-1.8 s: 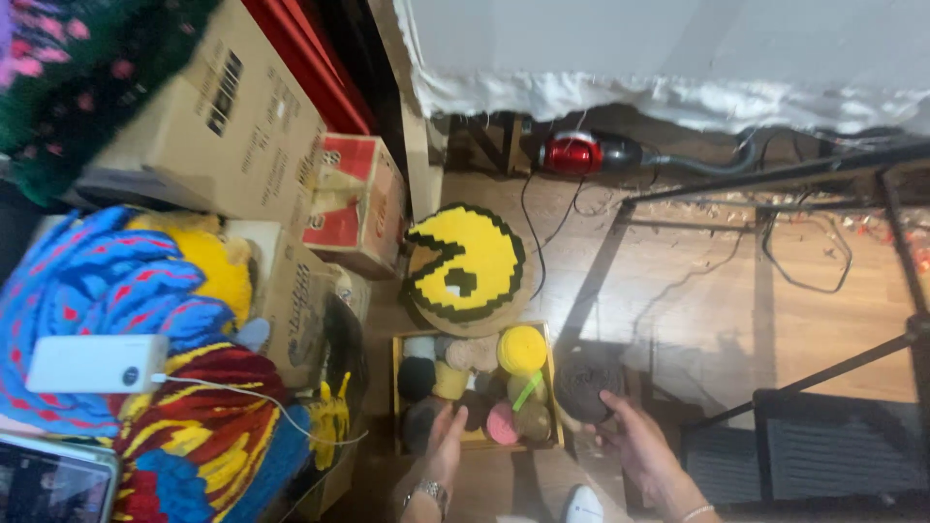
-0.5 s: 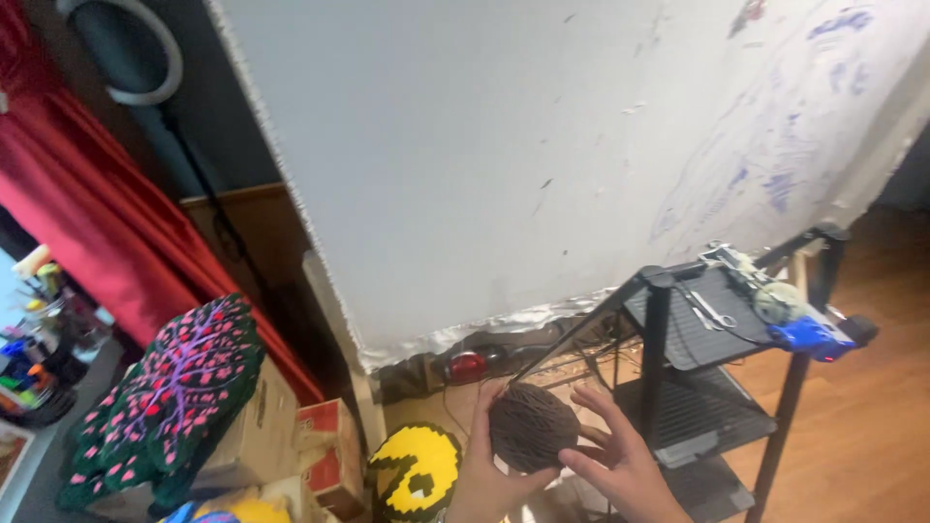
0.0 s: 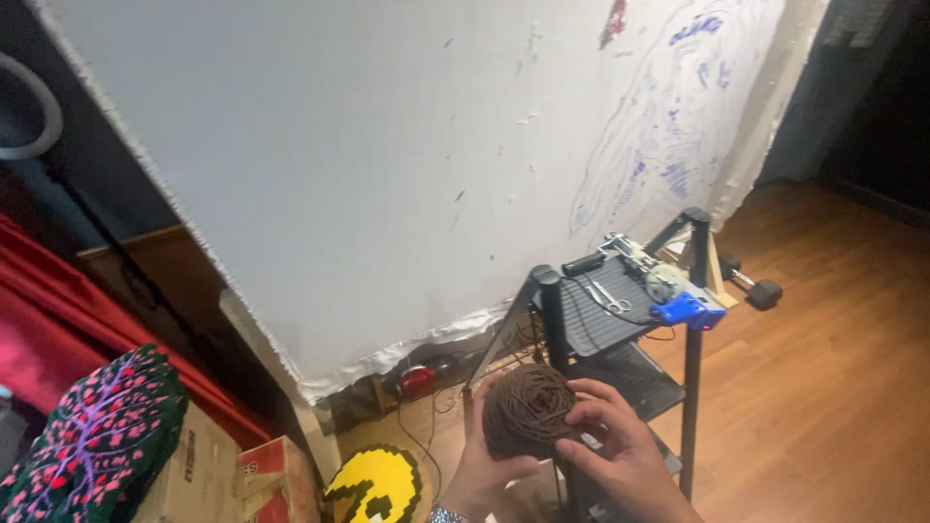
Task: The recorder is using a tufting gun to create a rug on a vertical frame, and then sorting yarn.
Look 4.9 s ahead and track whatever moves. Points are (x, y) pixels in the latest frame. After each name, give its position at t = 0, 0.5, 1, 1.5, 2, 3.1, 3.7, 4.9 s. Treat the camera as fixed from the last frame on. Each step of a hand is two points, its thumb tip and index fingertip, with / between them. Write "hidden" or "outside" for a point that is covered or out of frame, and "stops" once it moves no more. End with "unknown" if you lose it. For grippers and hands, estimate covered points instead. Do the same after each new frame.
dark brown yarn ball: (529, 411) (654, 408) (823, 417) (853, 411) (889, 414) (860, 387) (886, 394) (873, 394)
left hand: (543, 465)/(503, 374) (665, 426)/(623, 366) (836, 422)/(782, 367) (854, 406)/(827, 372) outside/(843, 365) (904, 433)/(811, 353) (886, 447)/(855, 358) (890, 443)/(856, 372)
right hand: (564, 447)/(568, 425) (693, 413)/(688, 395) (857, 425)/(844, 423) (898, 422)/(864, 414) outside/(880, 359) (917, 417)/(914, 398) (916, 431)/(911, 383) (922, 423)/(922, 408)

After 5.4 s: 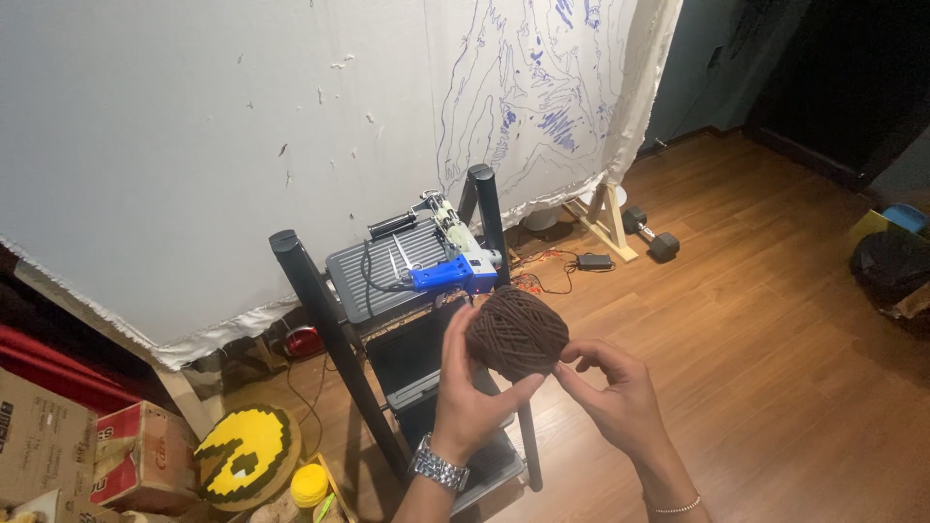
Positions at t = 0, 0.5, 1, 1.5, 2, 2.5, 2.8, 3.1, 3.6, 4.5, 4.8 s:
dark brown yarn ball: (517, 334) (515, 339) (515, 341) (517, 345) (515, 348) (521, 353) (519, 356) (537, 378) (516, 339) (621, 318) (625, 285)
left hand: (536, 378)/(471, 306) (520, 365)/(483, 311) (536, 376)/(482, 312) (532, 383)/(484, 318) (531, 386)/(487, 319) (534, 395)/(496, 325) (530, 398)/(495, 327) (533, 417)/(514, 339) (492, 349)/(506, 318) (584, 306)/(635, 329) (591, 272)/(640, 296)
right hand: (559, 371)/(560, 356) (557, 373)/(553, 359) (548, 365)/(554, 346) (561, 350)/(559, 349) (548, 359)/(551, 343) (558, 354)/(559, 342) (556, 354)/(555, 349) (601, 326)/(596, 327) (664, 331)/(661, 346) (659, 339)/(663, 325) (657, 294)/(658, 284)

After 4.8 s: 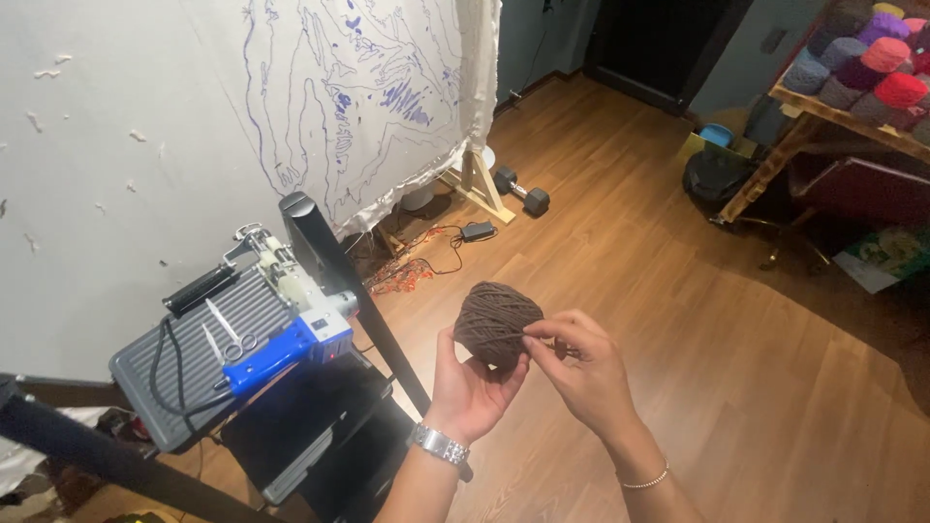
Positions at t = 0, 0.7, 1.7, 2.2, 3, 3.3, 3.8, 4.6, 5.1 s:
dark brown yarn ball: (497, 324) (513, 291) (521, 282) (521, 288) (464, 290) (469, 286) (470, 280) (576, 305) (580, 270)
left hand: (456, 319)/(516, 332) (488, 282)/(542, 287) (514, 268)/(553, 265) (512, 272)/(542, 271) (460, 277)/(485, 256) (463, 277)/(487, 255) (464, 270)/(485, 251) (486, 332)/(484, 347) (491, 280)/(495, 276)
right hand: (529, 344)/(528, 330) (570, 309)/(567, 304) (589, 273)/(583, 268) (604, 250)/(598, 256) (652, 274)/(652, 279) (681, 289)/(681, 292) (655, 295)/(646, 298) (579, 301)/(581, 273) (580, 260)/(589, 238)

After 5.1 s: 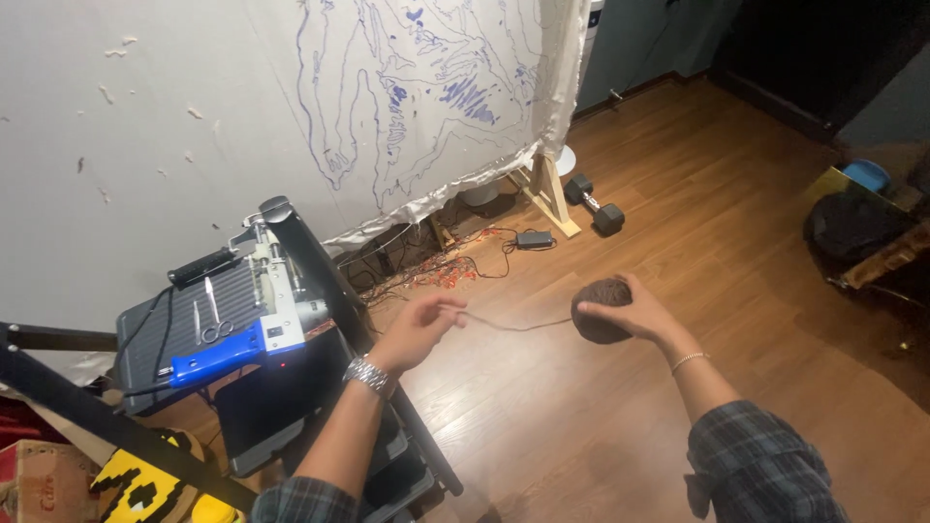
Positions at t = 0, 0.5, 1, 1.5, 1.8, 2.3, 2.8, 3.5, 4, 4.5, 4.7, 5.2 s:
dark brown yarn ball: (603, 311) (558, 314) stops
left hand: (456, 319)/(466, 314) (530, 343)/(537, 344) (562, 284)/(571, 284) (466, 212)/(476, 207) (450, 209)/(461, 203) (447, 232)/(455, 223) (508, 247)/(508, 253) (350, 221)/(337, 214) (104, 140)/(124, 149) (147, 171)/(169, 187) (140, 154)/(163, 175) (190, 83)/(209, 101)
right hand: (584, 311)/(612, 281) (597, 318)/(617, 298) (533, 345)/(539, 348) (600, 343)/(601, 354) (595, 316)/(592, 323) (575, 228)/(565, 235) (526, 231)/(528, 244) (624, 220)/(616, 233) (682, 194)/(664, 206) outside outside/(572, 18) (561, 183)/(594, 168)

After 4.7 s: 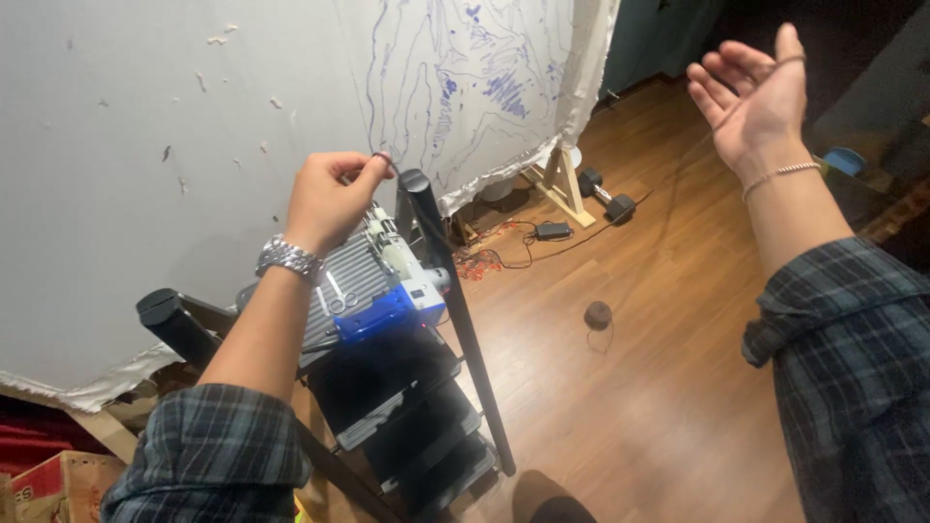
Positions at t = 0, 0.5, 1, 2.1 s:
left hand: (385, 158)/(388, 176) (424, 97)/(422, 112) (432, 59)/(427, 59) outside
right hand: (800, 24)/(730, 46) (653, 183)/(676, 169) (443, 55)/(427, 66) (460, 15)/(456, 36)

